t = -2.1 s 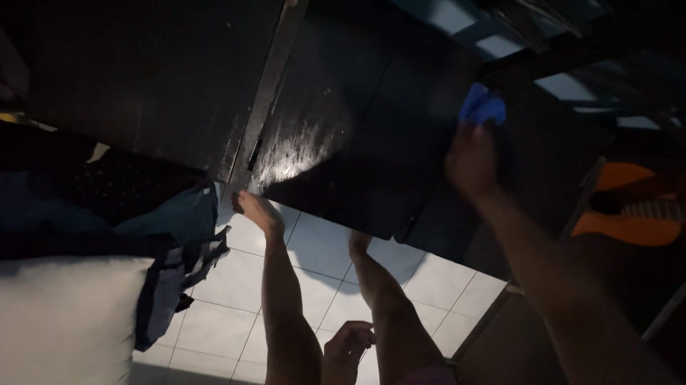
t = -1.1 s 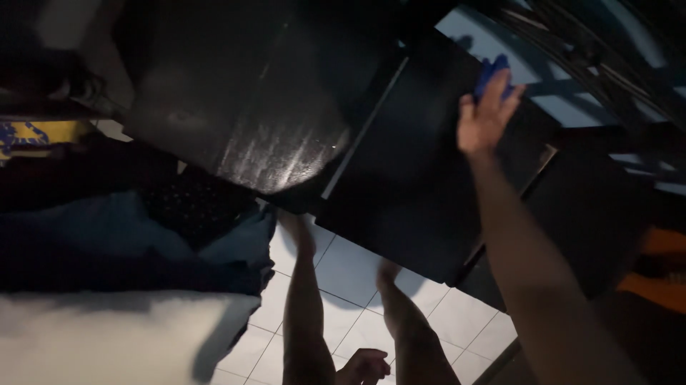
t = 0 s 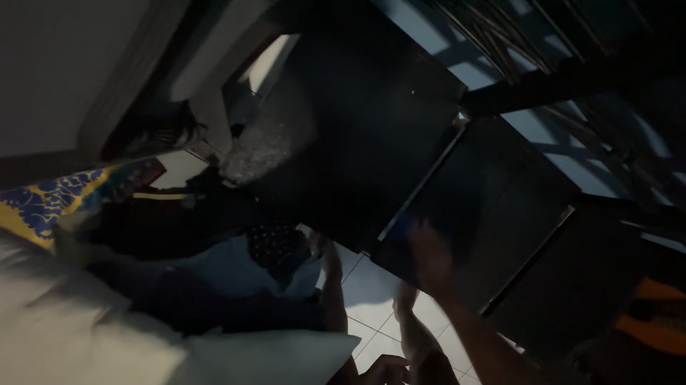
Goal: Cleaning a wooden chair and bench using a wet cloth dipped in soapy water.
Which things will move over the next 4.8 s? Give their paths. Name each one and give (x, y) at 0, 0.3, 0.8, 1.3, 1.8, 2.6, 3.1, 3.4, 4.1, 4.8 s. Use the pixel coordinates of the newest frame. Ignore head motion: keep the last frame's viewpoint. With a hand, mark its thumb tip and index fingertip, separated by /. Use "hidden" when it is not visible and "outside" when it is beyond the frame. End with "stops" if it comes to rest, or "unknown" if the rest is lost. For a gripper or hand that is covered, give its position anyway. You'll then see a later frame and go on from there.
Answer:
blue cleaning cloth: (413, 227) (427, 245) (403, 116) (423, 273) (499, 171) (468, 171) (509, 237) (521, 310) (616, 360) outside
left hand: outside/(406, 362) outside/(401, 364) outside/(391, 374) outside/(395, 377) outside/(410, 378) outside/(457, 382) outside outside (488, 383)/(490, 381) outside
right hand: (421, 242)/(422, 226) (437, 248)/(437, 232) (383, 138)/(389, 129) (432, 282)/(430, 269) (500, 190)/(505, 179) (460, 195)/(460, 193) (469, 268)/(466, 263) (529, 321)/(525, 316) (597, 358)/(604, 352) outside

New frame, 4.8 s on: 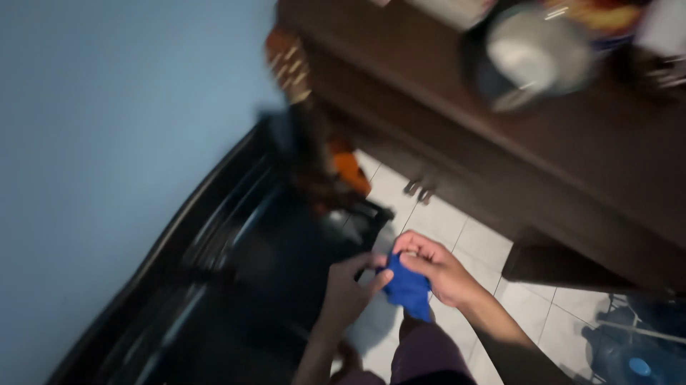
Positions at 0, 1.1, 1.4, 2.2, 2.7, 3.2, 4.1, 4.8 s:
blue cleaning cloth: (408, 284) (431, 137) (459, 109) (459, 114) (483, 104) (492, 110) (522, 95) (505, 100)
left hand: (388, 275)/(375, 251) (379, 210)/(376, 207) (373, 216)/(372, 214) (389, 208)/(389, 205) (391, 212)/(392, 208) (398, 210)/(399, 206) (437, 194)/(439, 191) (428, 212)/(429, 210)
right hand: (411, 252)/(405, 251) (449, 157)/(419, 129) (466, 110)/(461, 92) (470, 130)/(453, 109) (487, 94)/(487, 87) (511, 112)/(496, 100) (495, 94)/(505, 89) (507, 119)/(489, 92)

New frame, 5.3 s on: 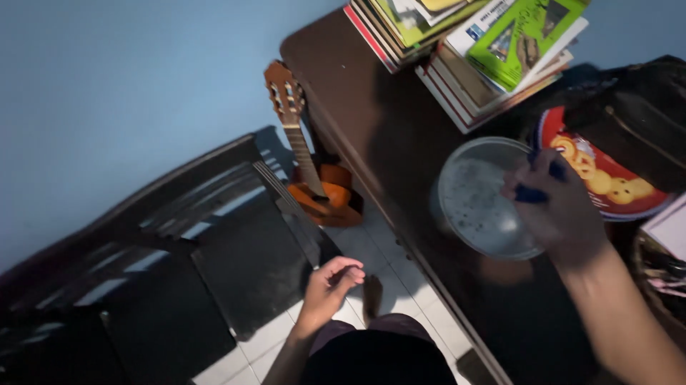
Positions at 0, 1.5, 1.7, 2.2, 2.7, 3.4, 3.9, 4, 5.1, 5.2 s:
blue cleaning cloth: (538, 184) (515, 166) (491, 190) outside outside outside (97, 309) (106, 292) (172, 252) (151, 246)
left hand: (356, 270)/(361, 265) (330, 291)/(332, 282) (295, 324)/(296, 306) outside outside outside (76, 319)/(79, 314) (87, 304)/(89, 299) (150, 361)/(149, 356) (149, 360)/(149, 356)
right hand: (523, 175)/(542, 171) (505, 174)/(503, 160) (460, 207)/(459, 198) outside outside outside/(7, 382) (113, 304)/(114, 302) (118, 292)/(119, 288) (168, 269)/(161, 252) (148, 266)/(136, 250)

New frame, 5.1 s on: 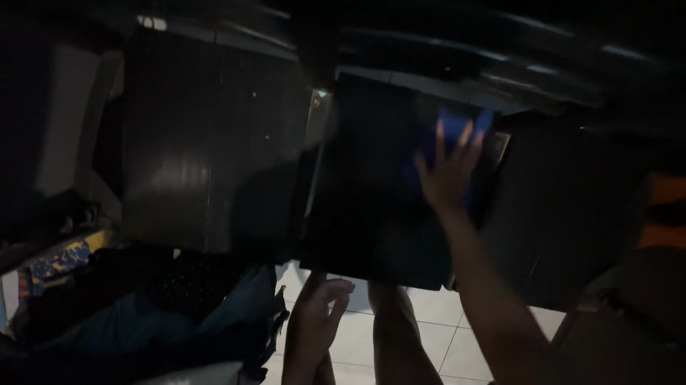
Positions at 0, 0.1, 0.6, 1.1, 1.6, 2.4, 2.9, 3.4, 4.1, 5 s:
blue cleaning cloth: (454, 144) (437, 111) (463, 146) (376, 289) outside outside (292, 229) outside outside outside
left hand: (346, 293)/(347, 283) (346, 291)/(347, 282) (342, 296)/(344, 287) (359, 316)/(360, 304) outside/(482, 345) unknown
right hand: (412, 161)/(436, 131) (391, 134)/(412, 99) (428, 165)/(448, 140) (377, 292)/(367, 275) outside outside/(234, 318) (349, 217)/(321, 219) unknown

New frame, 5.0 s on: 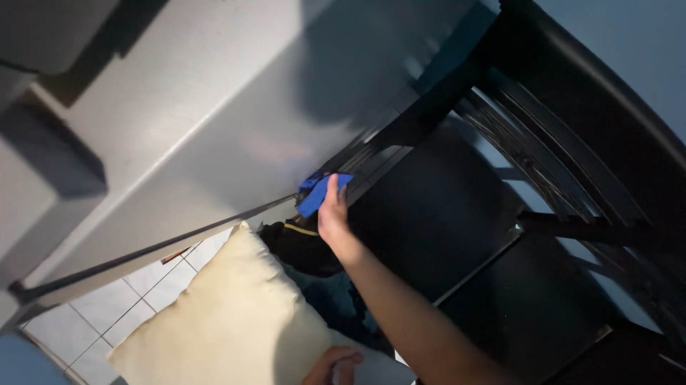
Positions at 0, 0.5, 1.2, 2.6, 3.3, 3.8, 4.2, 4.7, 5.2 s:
blue cleaning cloth: (320, 192) (431, 100) (411, 213) (514, 69) (554, 64) outside outside outside outside
left hand: (343, 360)/(349, 350) (330, 370)/(335, 365) outside/(348, 383) (371, 378)/(375, 367) (368, 370)/(372, 361) (366, 372)/(368, 360) outside outside outside
right hand: (347, 171)/(335, 168) (446, 94)/(447, 98) (467, 209)/(439, 184) (533, 129)/(507, 91) (551, 109)/(518, 64) outside outside (680, 272)/(653, 241) (685, 238)/(652, 212)

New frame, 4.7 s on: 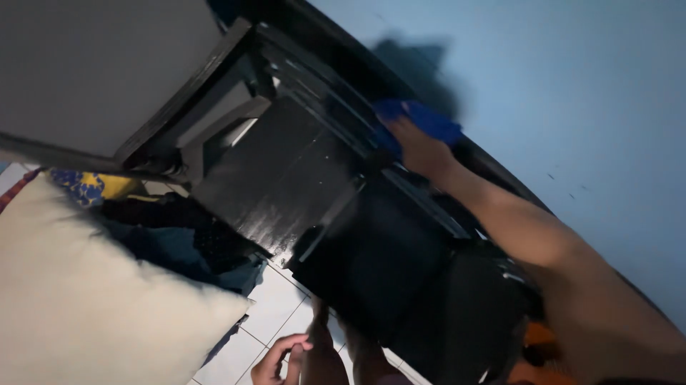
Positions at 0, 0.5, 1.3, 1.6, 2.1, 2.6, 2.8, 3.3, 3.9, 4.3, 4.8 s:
blue cleaning cloth: (414, 125) (408, 104) (502, 183) (517, 172) (541, 197) (607, 252) (622, 237) (564, 230) (602, 248) (631, 258) (675, 284)
left hand: (296, 342)/(301, 334) (290, 354)/(294, 346) (322, 344)/(327, 335) (366, 350)/(369, 340) (407, 348)/(411, 341) (396, 327)/(401, 321) (388, 327)/(393, 320) (376, 296)/(381, 291) (583, 194)/(587, 180) (550, 188)/(535, 173) (573, 199)/(569, 185)
right hand: (409, 146)/(386, 121) (402, 116)/(384, 101) (499, 188)/(488, 180) (505, 188)/(486, 166) (520, 186)/(522, 161) (608, 254)/(622, 228) (596, 244)/(589, 221) (559, 235)/(547, 216) (606, 246)/(639, 281) (644, 249)/(676, 285) (677, 255)/outside

